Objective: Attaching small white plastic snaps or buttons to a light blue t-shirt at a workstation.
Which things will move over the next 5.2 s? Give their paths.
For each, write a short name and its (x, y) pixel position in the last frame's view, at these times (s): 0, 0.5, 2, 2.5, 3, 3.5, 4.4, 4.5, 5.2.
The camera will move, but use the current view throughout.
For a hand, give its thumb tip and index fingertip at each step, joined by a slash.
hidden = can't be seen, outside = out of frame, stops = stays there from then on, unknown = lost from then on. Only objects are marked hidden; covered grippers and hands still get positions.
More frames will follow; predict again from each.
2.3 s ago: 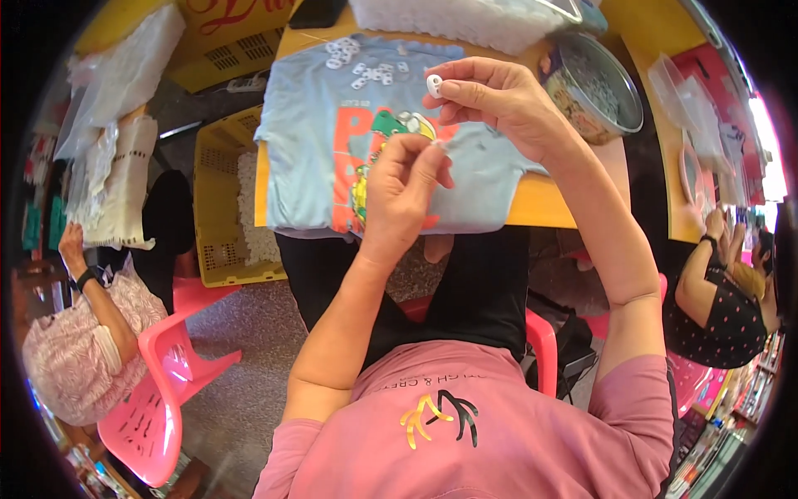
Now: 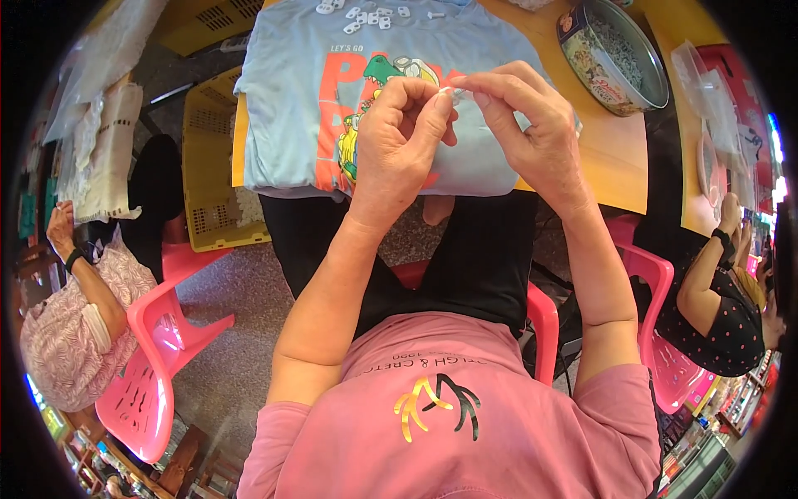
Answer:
white plastic clip half: (456, 85) (477, 79) (454, 83) (434, 82) (447, 81) (420, 107) (172, 189) (187, 223) hidden
white plastic clip half with spring: hidden (449, 92) (442, 89) (429, 87) (441, 89) (416, 114) (172, 191) (187, 225) hidden
right hand: (486, 94)/(466, 79) (494, 83)/(477, 70) (465, 95)/(460, 72) (447, 92)/(441, 73) (465, 83)/(448, 68) (440, 107)/(418, 92) outside outside (361, 27)/(353, 16)

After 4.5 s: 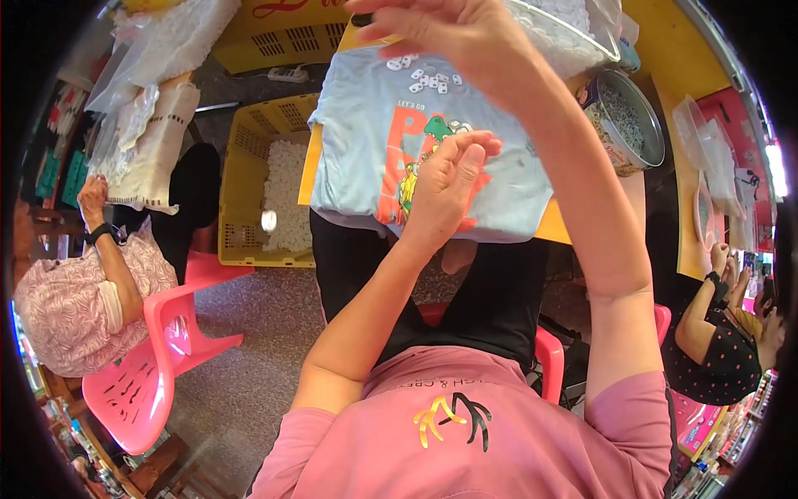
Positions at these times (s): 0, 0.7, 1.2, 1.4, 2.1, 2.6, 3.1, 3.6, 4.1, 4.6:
white plastic clip half: hidden hidden (491, 120) (492, 141) (487, 156) (477, 157) (477, 156) (481, 158) (482, 158) hidden
left hand: (474, 143)/(488, 135) (490, 159)/(498, 149) (475, 149)/(472, 140) (486, 155)/(476, 145) (481, 161)/(481, 156) (470, 162)/(474, 156) stops
right hand: (380, 11)/(359, 9) (421, 87)/(415, 76) (504, 113)/(489, 109) (503, 135)/(490, 131) (500, 162)/(492, 153) (549, 166)/(548, 157) (530, 168)/(534, 162) (529, 165)/(532, 159) (526, 165)/(527, 156) (538, 157)/(540, 154)

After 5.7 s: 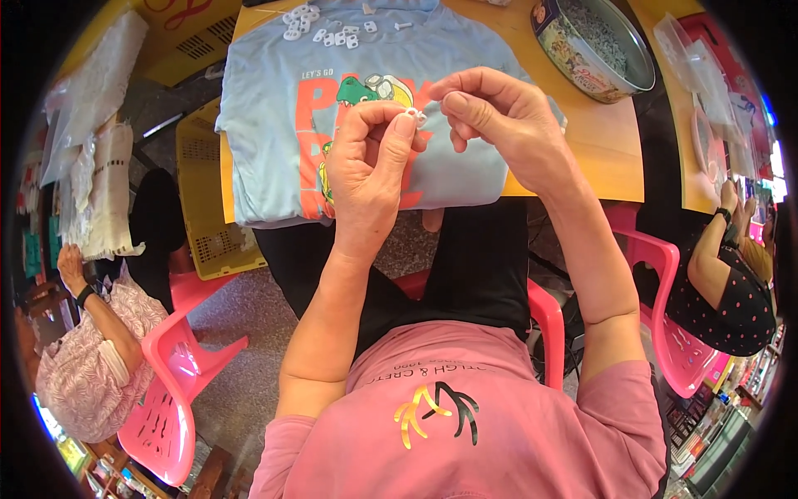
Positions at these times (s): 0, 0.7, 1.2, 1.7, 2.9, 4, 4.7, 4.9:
white plastic clip half: (414, 115) (424, 113) (426, 112) (426, 113) (405, 102) (391, 101) (405, 110) (409, 112)
small metal spring: (431, 104) (433, 107) (434, 114) (435, 115) hidden (426, 134) (465, 95) (472, 99)
left hand: (404, 119)/(407, 115) (422, 118)/(417, 118) (426, 117)/(419, 122) (427, 118)/(420, 123) (406, 107)/(407, 112) (380, 105)/(386, 104) (393, 112)/(396, 108) (398, 115)/(401, 111)
right hand: (446, 99)/(435, 96) (436, 88)/(442, 105) (431, 96)/(441, 107) (432, 97)/(440, 104) (416, 95)/(424, 104) (443, 134)/(444, 121) (478, 92)/(457, 90) (484, 83)/(459, 95)

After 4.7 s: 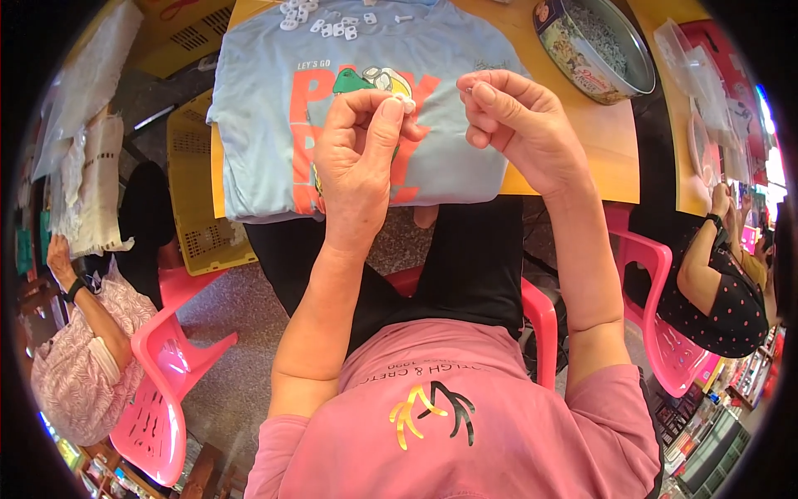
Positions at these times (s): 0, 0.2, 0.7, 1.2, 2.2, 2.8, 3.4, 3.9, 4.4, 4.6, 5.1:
white plastic clip half: (404, 104) (408, 106) (419, 107) (424, 107) (423, 108) (423, 106) (416, 100) stops
small metal spring: (466, 91) (473, 95) (427, 103) (432, 106) (431, 111) (430, 107) (427, 106) (423, 105) (420, 103) (422, 98) (429, 101)
left hand: (392, 105)/(395, 102) (397, 109)/(400, 106) (415, 109)/(411, 110) (419, 110)/(414, 113) (420, 112)/(418, 113) (419, 110)/(414, 113) (418, 108)/(413, 112) (406, 99)/(407, 103) (408, 103)/(409, 105) (410, 104)/(412, 102) (414, 109)/(412, 110)
right hand: (480, 88)/(458, 85) (486, 79)/(461, 90) (433, 85)/(428, 94) (433, 87)/(431, 91) (431, 91)/(434, 94) (432, 86)/(434, 95) (421, 90)/(429, 104) (424, 80)/(424, 92) (425, 111)/(428, 107) (425, 108)/(427, 107) (440, 103)/(448, 97)

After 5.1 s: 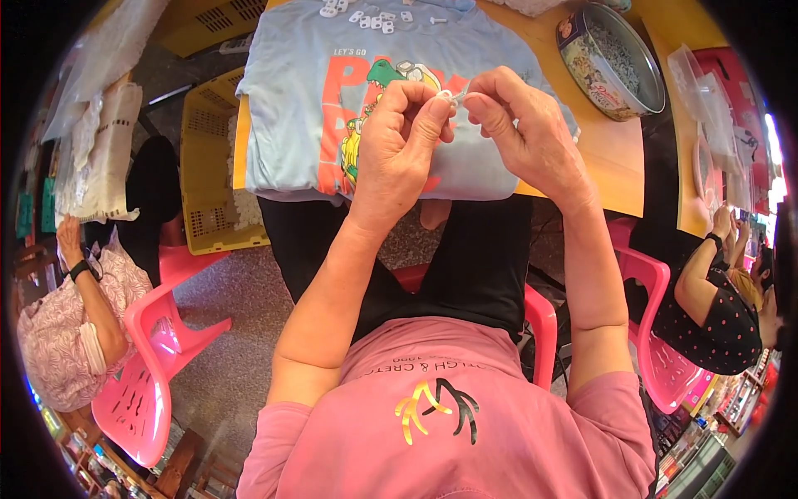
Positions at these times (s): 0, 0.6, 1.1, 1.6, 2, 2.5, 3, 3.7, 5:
right hand: (469, 100)/(476, 96) (474, 107)/(482, 110) (471, 107)/(479, 110) (459, 107)/(471, 110) (453, 106)/(463, 107) (475, 102)/(479, 94) (460, 106)/(478, 107) (476, 88)/(478, 96) (454, 80)/(459, 89)

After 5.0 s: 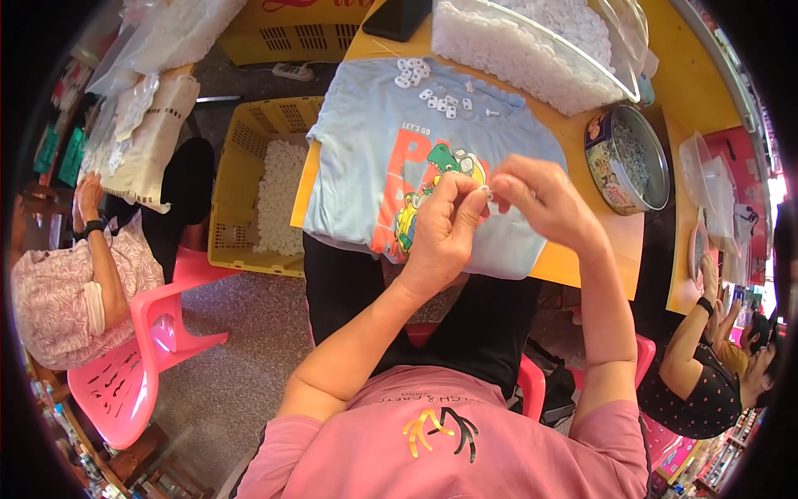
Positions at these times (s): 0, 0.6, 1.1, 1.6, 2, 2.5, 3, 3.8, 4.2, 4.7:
white plastic clip half: (485, 191) (489, 193) (481, 186) (477, 186) (482, 186) (484, 184) (483, 184) (481, 184) (467, 175) (485, 188)
white plastic clip half: hidden hidden (477, 102) (504, 156) (504, 174) (505, 175) (499, 176) (485, 178) (472, 168) (490, 180)
white plastic clip half: hidden hidden (468, 120) (460, 151) stops
left hand: (485, 194)/(480, 199) (485, 199)/(483, 200) (481, 191)/(480, 196) (475, 189)/(477, 190) (477, 189)/(478, 191) (481, 189)/(480, 192) (483, 191)/(480, 194) (480, 189)/(478, 194) (469, 181)/(469, 186) (477, 193)/(478, 168)
right hand: (500, 175)/(501, 182) (413, 84)/(405, 77) (488, 103)/(475, 96) (522, 158)/(505, 153) (520, 176)/(501, 166) (521, 181)/(509, 166) (513, 182)/(505, 168) (497, 189)/(493, 170) (485, 183)/(484, 166) (506, 187)/(492, 169)

